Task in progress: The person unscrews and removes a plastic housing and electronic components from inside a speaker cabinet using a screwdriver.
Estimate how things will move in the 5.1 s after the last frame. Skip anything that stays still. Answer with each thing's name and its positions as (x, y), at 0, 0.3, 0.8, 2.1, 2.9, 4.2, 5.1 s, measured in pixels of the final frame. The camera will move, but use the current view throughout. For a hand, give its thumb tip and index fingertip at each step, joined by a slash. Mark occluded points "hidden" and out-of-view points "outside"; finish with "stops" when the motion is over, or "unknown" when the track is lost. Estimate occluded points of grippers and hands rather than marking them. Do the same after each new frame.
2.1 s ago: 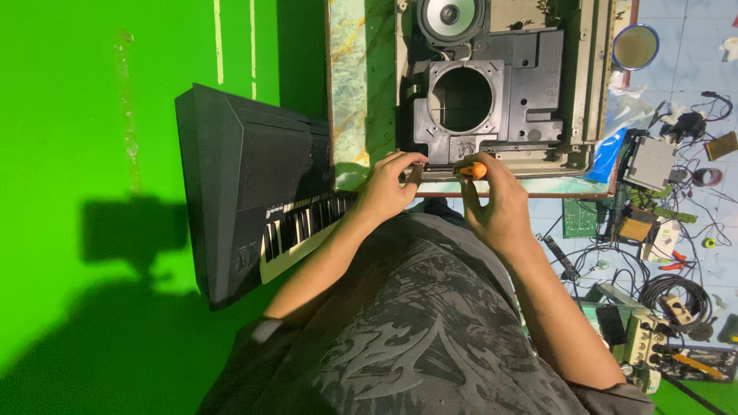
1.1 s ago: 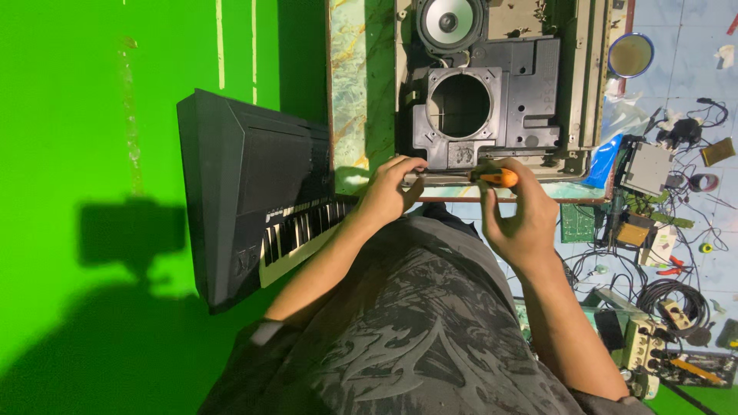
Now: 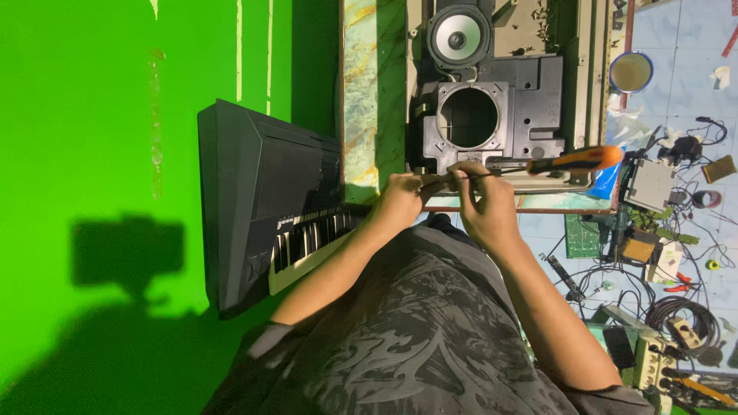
orange and black screwdriver: (553, 164) (494, 83) (489, 63) outside (471, 58) (452, 154) (457, 149)
left hand: (432, 189)/(438, 182) (438, 175)/(439, 178) (471, 137)/(486, 121) outside (466, 93)/(471, 85) (426, 158)/(443, 148) (424, 158)/(444, 148)
right hand: (460, 173)/(454, 168) (488, 166)/(480, 165) (479, 145)/(479, 132) outside (462, 131)/(461, 127) (456, 165)/(459, 134) (457, 157)/(464, 128)

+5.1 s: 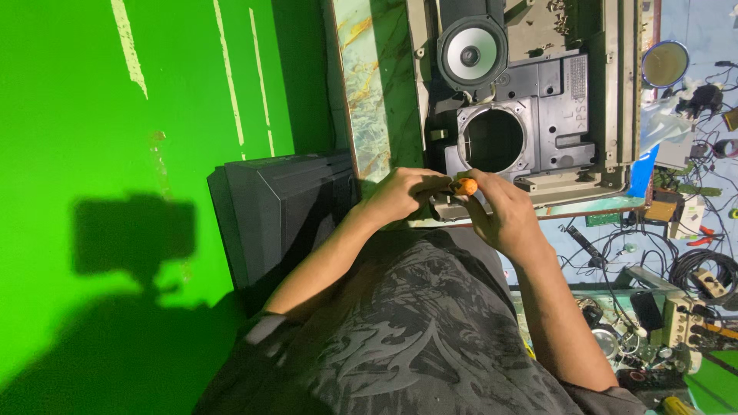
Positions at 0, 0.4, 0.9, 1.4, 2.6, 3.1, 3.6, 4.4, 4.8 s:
orange and black screwdriver: (464, 186) (462, 186) (461, 187) (461, 186) (464, 192) (469, 193) (453, 211) (473, 199) (485, 198)
left hand: (432, 192)/(451, 181) (434, 190)/(452, 181) (437, 194)/(452, 182) (433, 192)/(452, 181) (441, 192)/(452, 179) (427, 201)/(457, 180) (446, 217)/(467, 188) (469, 203)/(473, 192) (483, 202)/(481, 189)
right hand: (465, 196)/(468, 171) (465, 196)/(466, 171) (463, 198)/(465, 171) (463, 197)/(465, 173) (458, 197)/(464, 178) (459, 200)/(472, 173) (447, 216)/(448, 196) (475, 208)/(477, 189) (490, 206)/(487, 184)

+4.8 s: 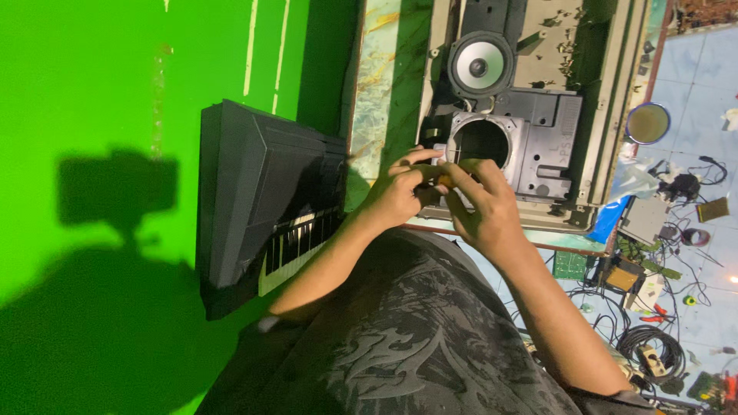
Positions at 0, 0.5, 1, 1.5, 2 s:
left hand: (443, 189)/(444, 175) (438, 194)/(437, 172) (434, 189)/(430, 170) (429, 199)/(437, 176) (425, 185)/(432, 170)
right hand: (444, 188)/(444, 161) (431, 193)/(440, 172) (428, 186)/(436, 168) (444, 197)/(433, 167) (445, 204)/(429, 167)

